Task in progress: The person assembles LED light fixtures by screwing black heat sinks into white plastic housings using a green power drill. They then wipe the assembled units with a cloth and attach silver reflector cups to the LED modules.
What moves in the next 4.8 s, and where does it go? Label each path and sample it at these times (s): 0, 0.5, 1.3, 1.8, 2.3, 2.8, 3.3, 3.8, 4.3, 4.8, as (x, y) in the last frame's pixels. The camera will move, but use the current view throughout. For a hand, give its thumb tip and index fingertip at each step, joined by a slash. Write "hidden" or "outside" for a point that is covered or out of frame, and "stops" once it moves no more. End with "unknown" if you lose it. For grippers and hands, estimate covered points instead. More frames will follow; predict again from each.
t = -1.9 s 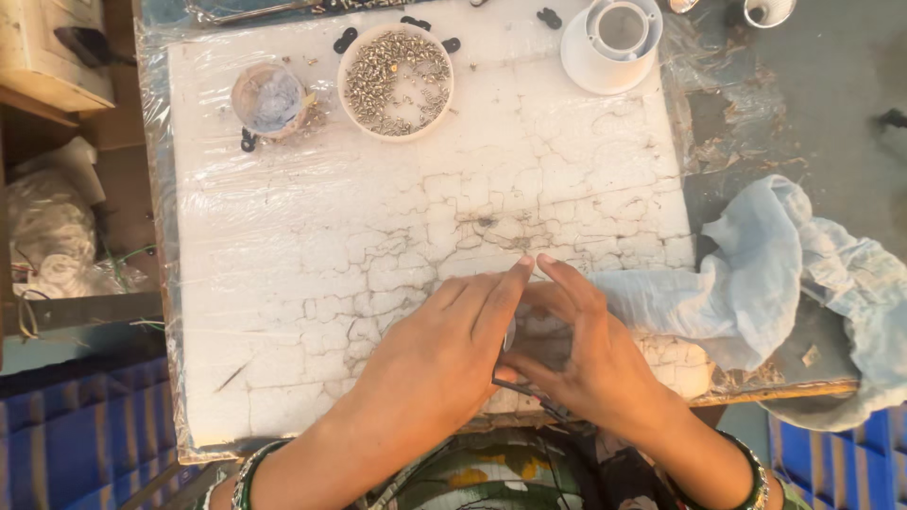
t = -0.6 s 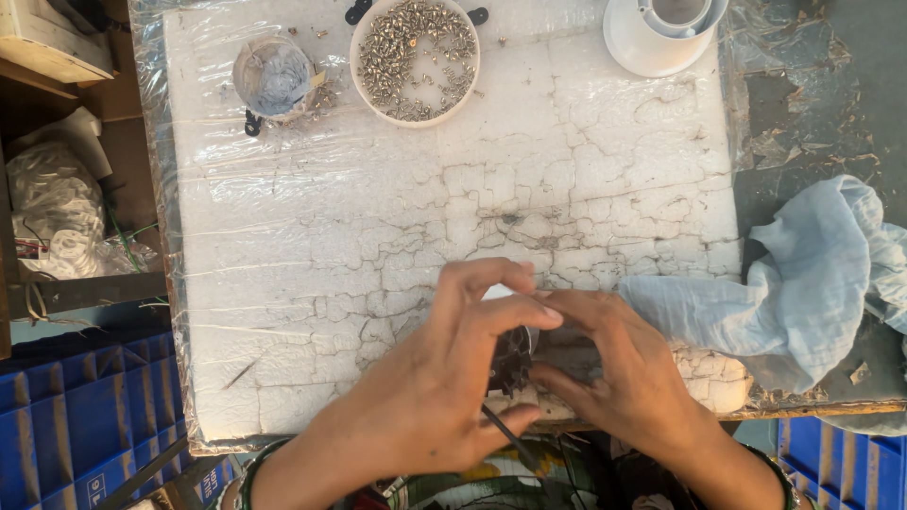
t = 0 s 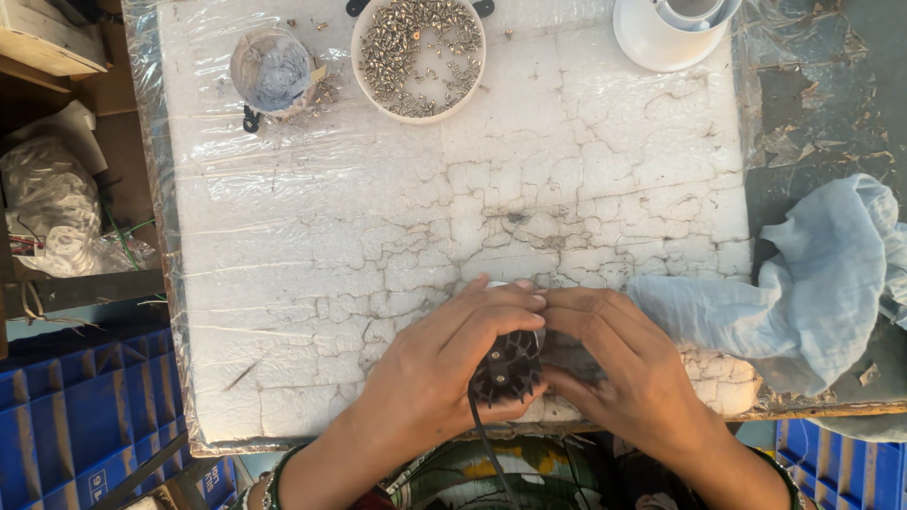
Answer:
black finned heat sink with cable: (506, 366) (506, 365) (478, 320) stops
white plastic housing: (522, 319) (513, 328) (468, 294) stops
light blue cloth: (808, 290) (808, 290) (808, 290) (808, 290) (808, 290) (808, 290) (808, 290) (808, 290) (808, 290) (841, 148)
left hand: (539, 393)/(534, 313) (536, 396)/(520, 316) (452, 450)/(435, 274) unknown
right hand: (540, 379)/(545, 312) (567, 387)/(563, 306) (416, 67)/(415, 56) outside outside (678, 41)/outside (674, 71)/outside (655, 74)/outside outside outside

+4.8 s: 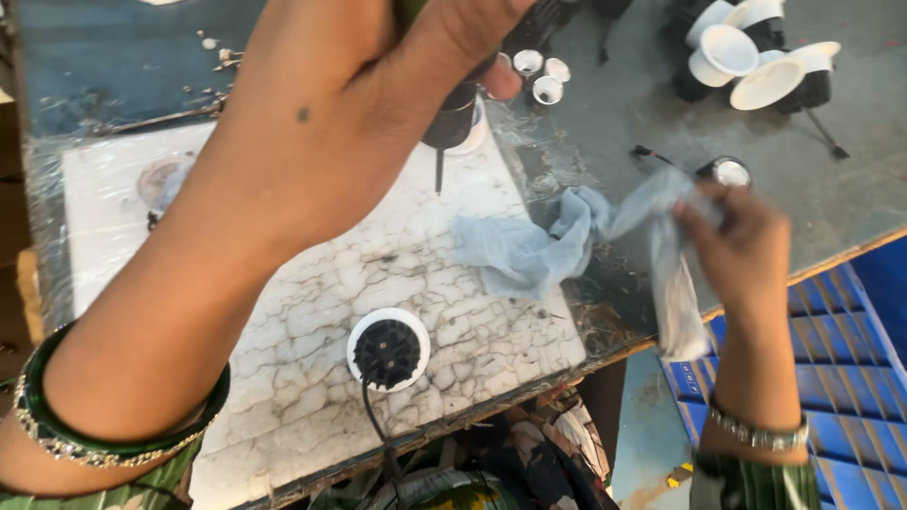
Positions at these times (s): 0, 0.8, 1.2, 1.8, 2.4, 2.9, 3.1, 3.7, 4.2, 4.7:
black finned heat sink with cable: (387, 353) (387, 353) (387, 353) (384, 354) (381, 362) (365, 376) (371, 368) (387, 342) (376, 341) (376, 341)
white plastic housing: (388, 340) (388, 340) (388, 340) (411, 343) hidden hidden hidden (415, 332) (360, 346) (360, 346)
green power drill: (446, 64) outside (518, 82) (524, 197) (492, 192) (268, 207) (249, 236) (524, 164) (560, 34) (529, 34)
light blue cloth: (595, 241) (487, 49) stops
left hand: (463, 24)/(498, 20) (492, 21)/(486, 41) (342, 228)/(349, 131) (434, 404)/(393, 313) (422, 360)/(388, 304) (411, 367)/(382, 325) (412, 363)/(386, 325) (422, 362)/(394, 306) (283, 167)/(280, 152) (301, 135)/(302, 124)
right hand: (678, 209)/(691, 198) outside (503, 11)/(450, 48) (543, 181)/(394, 193) (482, 287)/(401, 319) (398, 337)/(367, 275) (389, 316)/(359, 262) (595, 226)/(424, 213) (717, 25)/(540, 60) (684, 73)/(493, 91)

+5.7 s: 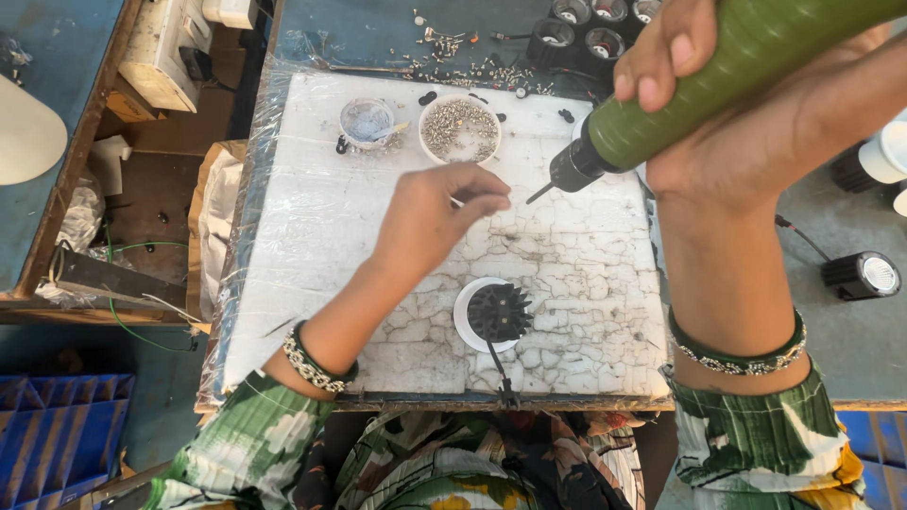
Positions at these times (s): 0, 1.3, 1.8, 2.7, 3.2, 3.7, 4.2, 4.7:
black finned heat sink with cable: (499, 312) (499, 312) (489, 303) (485, 301) (486, 301) (484, 303) (477, 296) (517, 282)
white plastic housing: (476, 315) (476, 315) (465, 309) (481, 310) (488, 309) (487, 311) (469, 306) (521, 344)
green power drill: (723, 71) (712, 86) (643, 153) (599, 223) (594, 222) (582, 198) (662, 121) hidden
small silver screw: (506, 197) (504, 221) (451, 272) hidden hidden hidden hidden hidden
left hand: (504, 200)/(502, 189) (517, 232)/(505, 171) (491, 361)/(475, 252) (490, 334)/(476, 268) (493, 335)/(479, 267) (496, 337)/(479, 265) (484, 332)/(475, 265) (509, 334)/(499, 263)
right hand: outside/(713, 73) (863, 132)/(698, 57) (752, 148)/(626, 129) (653, 260)/(571, 208) (669, 265)/(570, 215) (620, 244)/(527, 201) (719, 56)/(600, 31) (536, 314)/(503, 250)

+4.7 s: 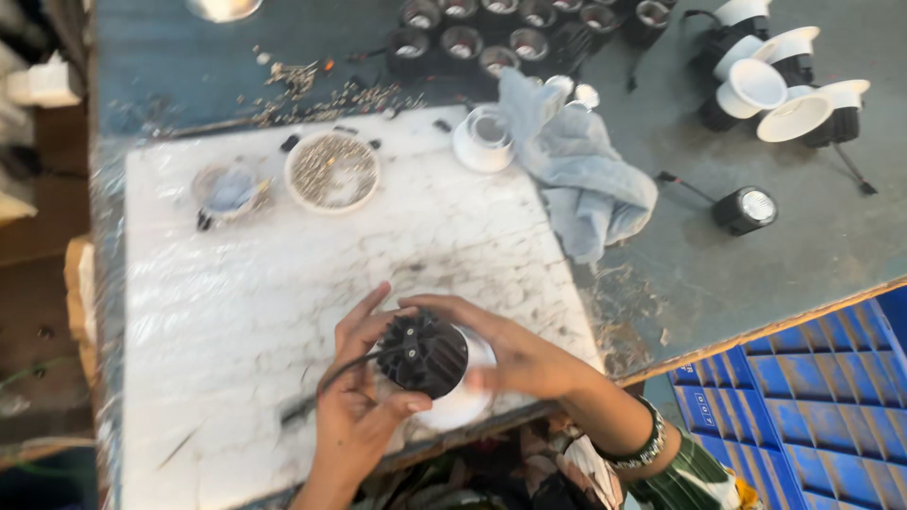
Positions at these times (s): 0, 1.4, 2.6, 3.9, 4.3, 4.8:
black finned heat sink with cable: (422, 354) hidden hidden (592, 94) hidden hidden
white plastic housing: (461, 390) (679, 88) stops
black finned heat sink with cable: (744, 211) (744, 211) (744, 211) (744, 211) (744, 211) (764, 194)
white plastic housing: (486, 137) (486, 137) (473, 149) (397, 328) (411, 322) (411, 322)
left hand: (439, 396)/(411, 317) (493, 400)/(488, 352) (460, 425)/(449, 387) (345, 398)/(327, 365) (346, 403)/(332, 373) (351, 405)/(344, 381)
right hand: (457, 372)/(413, 300) (723, 99)/(765, 69) (490, 185)/(479, 131) (397, 374)/(377, 292) (678, 228)/(753, 194) (737, 216)/(793, 174)

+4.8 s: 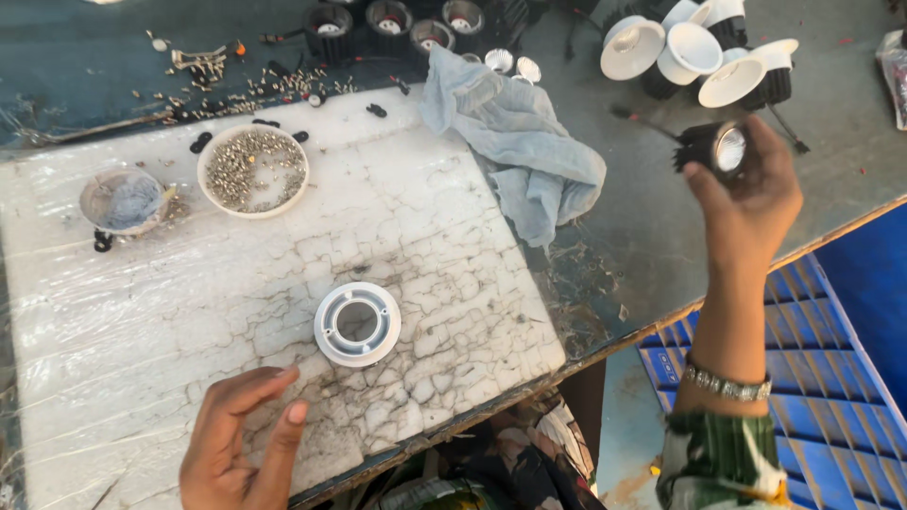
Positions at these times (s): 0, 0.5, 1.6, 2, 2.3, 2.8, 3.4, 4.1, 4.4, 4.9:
black finned heat sink with cable: (713, 149) (411, 347) (370, 315) (374, 316) (372, 316) (366, 321) (366, 321) (351, 325) (346, 324) (333, 325)
white plastic housing: (357, 323) (357, 323) (357, 323) (357, 323) (357, 323) (343, 319) (327, 326) (323, 329) stops
left hand: (309, 402)/(299, 379) (428, 416)/(357, 323) (390, 354)/(330, 261) (393, 357)/(336, 265) (392, 362)/(339, 269) (385, 383)/(323, 278) (358, 367)/(289, 285) stops
right hand: (688, 173)/(739, 127) (442, 393)/(410, 295) (441, 367)/(441, 322) (444, 372)/(445, 328) (442, 377)/(441, 333) (443, 372)/(445, 347) (371, 373)/(351, 272) (367, 365)/(345, 287) stops

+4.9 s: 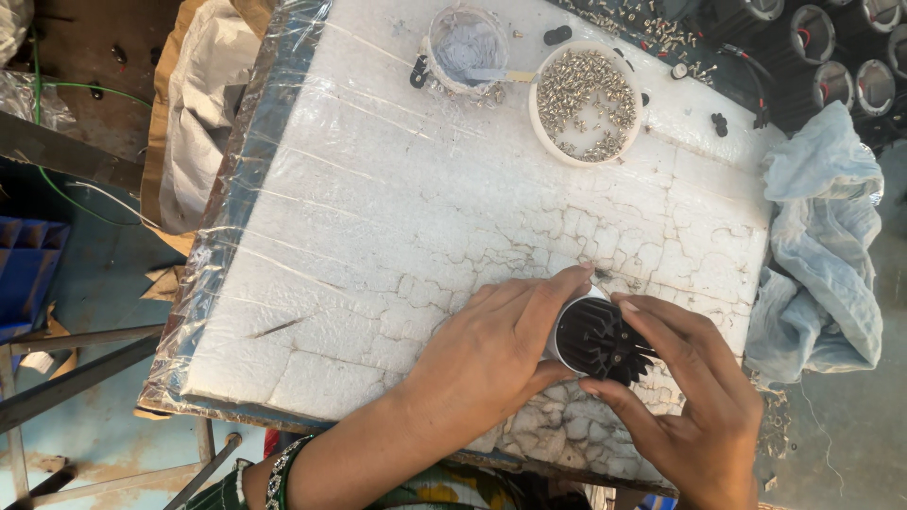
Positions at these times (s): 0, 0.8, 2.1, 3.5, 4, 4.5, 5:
black finned heat sink with cable: (604, 341) (614, 352) (614, 352) (638, 322) (667, 337) (696, 314) (686, 343)
white plastic housing: (568, 320) (564, 337) (564, 337) (606, 347) (632, 345) (658, 343) (656, 344)
small silver screw: hidden hidden (629, 141) (866, 341) outside hidden hidden
left hand: (575, 379)/(581, 268) (572, 116)/(586, 109) (608, 153)/(618, 138) (643, 391)/(682, 277) (677, 364)/(685, 340) (739, 336)/(670, 316) (713, 298)/(684, 303)
right hand: (579, 383)/(625, 302) (769, 497)/(790, 492) unknown

